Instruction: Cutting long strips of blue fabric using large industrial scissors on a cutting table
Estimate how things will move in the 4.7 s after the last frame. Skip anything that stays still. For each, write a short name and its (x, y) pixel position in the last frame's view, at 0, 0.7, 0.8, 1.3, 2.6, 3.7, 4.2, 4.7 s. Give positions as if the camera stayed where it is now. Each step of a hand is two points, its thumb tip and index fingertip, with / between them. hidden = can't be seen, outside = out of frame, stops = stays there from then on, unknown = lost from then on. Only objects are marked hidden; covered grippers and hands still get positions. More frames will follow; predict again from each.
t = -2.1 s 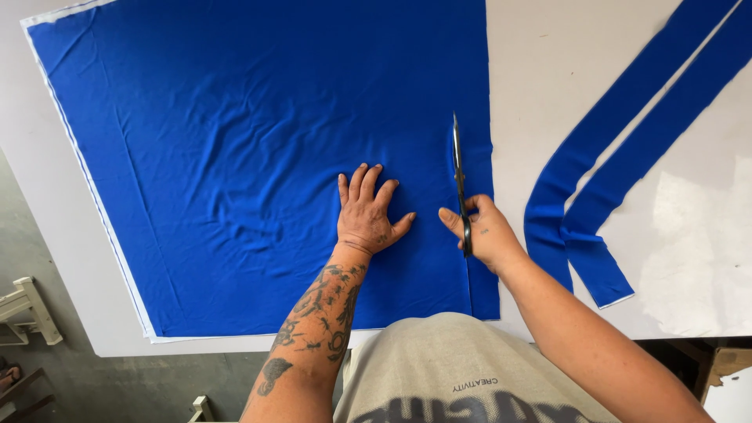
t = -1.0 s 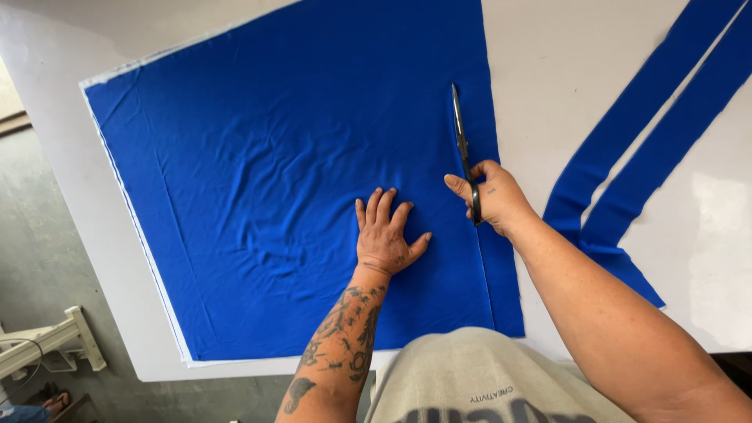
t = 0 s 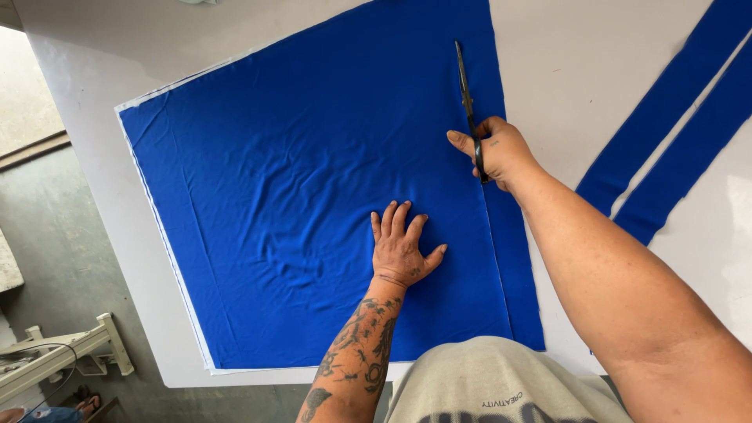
large black-handled scissors: (470, 112) (459, 79) (458, 72) (456, 55) hidden (537, 422) (497, 398) (489, 389)
long blue fabric strip: (503, 206) (503, 206) (503, 206) (503, 206) hidden (545, 262) stops
left hand: (445, 247)/(424, 218) (442, 247)/(422, 216) (442, 247)/(423, 216) (443, 246)/(424, 218) (449, 244)/(435, 211) (452, 364)/(450, 341) (463, 364)/(470, 333) (461, 364)/(471, 333)
right hand: (447, 127)/(473, 138) (434, 89)/(462, 107) (434, 82)/(461, 104) (432, 71)/(459, 80) unknown

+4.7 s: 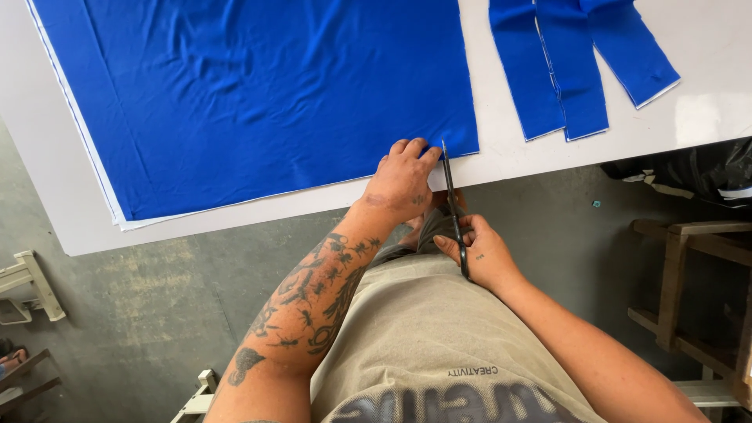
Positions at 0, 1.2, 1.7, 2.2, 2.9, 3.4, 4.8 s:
large black-handled scissors: (454, 209) (449, 181) (443, 154) (438, 129) (432, 93) (430, 71) (418, 4)
left hand: (423, 186)/(435, 151) (417, 195)/(430, 168) (411, 195)/(428, 178) (409, 197)/(425, 181) (408, 195)/(424, 185) (358, 85)/(366, 61) (356, 22)/outside
right hand: (437, 239)/(458, 227) (431, 210)/(453, 206) (421, 181)/(446, 183) (415, 155)/(443, 159) (406, 116)/(437, 126) (402, 93)/(436, 106) (392, 25)/(424, 44)

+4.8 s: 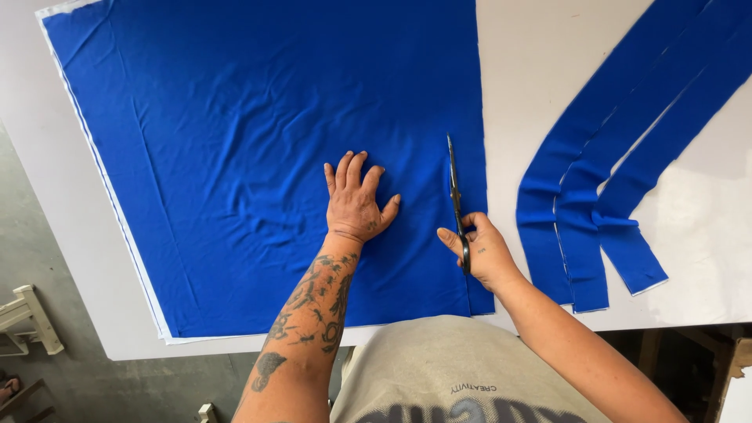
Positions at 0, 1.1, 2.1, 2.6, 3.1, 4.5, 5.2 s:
large black-handled scissors: (456, 202) (449, 148) (443, 86) (442, 54) (438, 30) outside (490, 355)
left hand: (398, 197)/(381, 171) (397, 198)/(380, 172) (396, 199)/(380, 172) (395, 199)/(379, 173) (394, 200)/(378, 174) (396, 200)/(380, 171) (399, 237)/(392, 219)
right hand: (435, 228)/(458, 226) (427, 169)/(450, 177) (420, 101)/(444, 122) (417, 64)/(439, 94) (411, 31)/(434, 67) outside/(451, 4) (482, 387)/(495, 370)

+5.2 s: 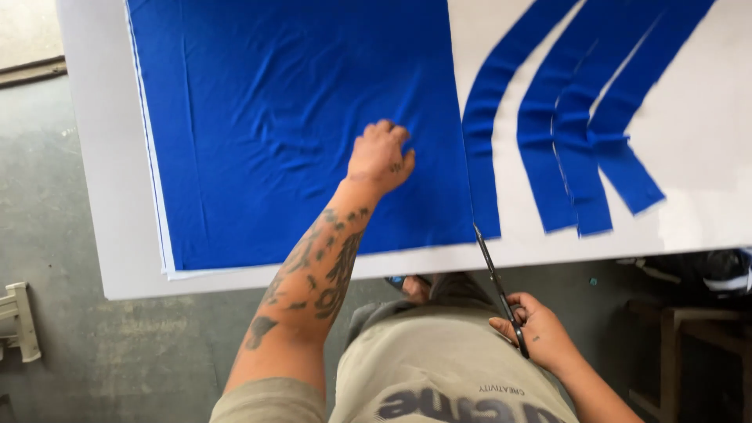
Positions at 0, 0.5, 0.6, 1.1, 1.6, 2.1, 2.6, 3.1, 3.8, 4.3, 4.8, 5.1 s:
large black-handled scissors: (498, 288) (463, 303) (454, 293) (447, 279) (447, 274) (450, 275) (450, 262) (446, 240) (443, 217) (438, 198) (437, 174) (437, 171)
left hand: (411, 153)/(404, 138) (417, 255)/(424, 236) (417, 254)/(427, 234) (417, 257)/(435, 234) (418, 260)/(438, 235) (425, 267)/(437, 237) (423, 270)/(432, 250) (419, 273)/(429, 256) (418, 273)/(427, 257) (411, 252)/(423, 242) (375, 121)/(373, 96) (377, 104)/(372, 85)
right hand: (491, 319)/(504, 305) (450, 332)/(465, 318) (439, 324)/(455, 311) (430, 307)/(450, 297) (430, 302)/(451, 293) (435, 300)/(451, 296) (435, 287)/(452, 284) (429, 264)/(447, 265) (423, 237)/(441, 240) (420, 214)/(439, 221) (418, 190)/(439, 199) (417, 186)/(437, 196)

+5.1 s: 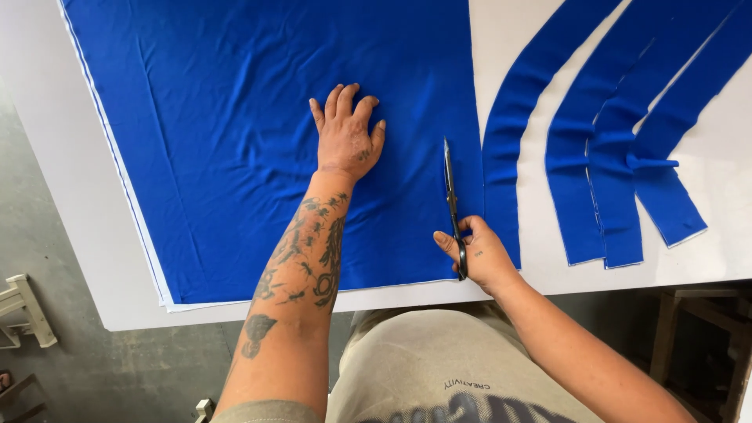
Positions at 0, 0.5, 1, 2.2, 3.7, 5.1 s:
large black-handled scissors: (452, 208) (450, 184) (448, 160) (440, 99) (428, 9) outside
right hand: (431, 231)/(452, 232) (429, 212)/(451, 213) (427, 185)/(450, 187) (416, 122)/(441, 132) (403, 19)/(429, 52) outside

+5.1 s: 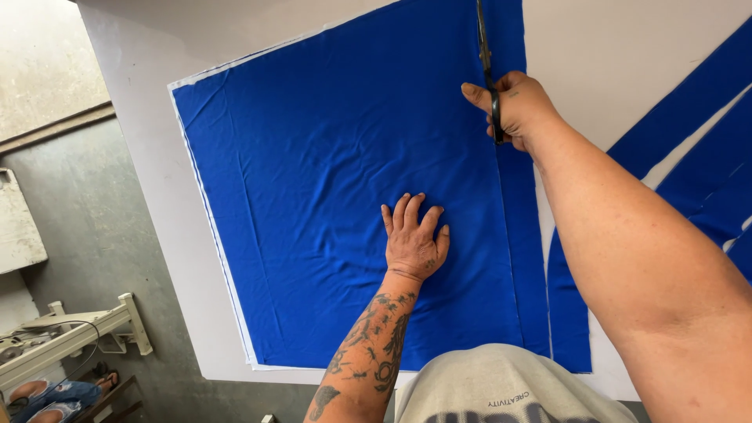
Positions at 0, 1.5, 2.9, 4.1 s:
large black-handled scissors: (486, 65) (672, 224) (706, 375) outside
long blue fabric strip: (517, 182) outside hidden hidden
left hand: (445, 228)/(441, 211) (442, 224)/(435, 206) outside (601, 393)/(586, 337)
right hand: (461, 84)/(490, 94) (672, 241)/(670, 237) (669, 389)/(682, 378) outside

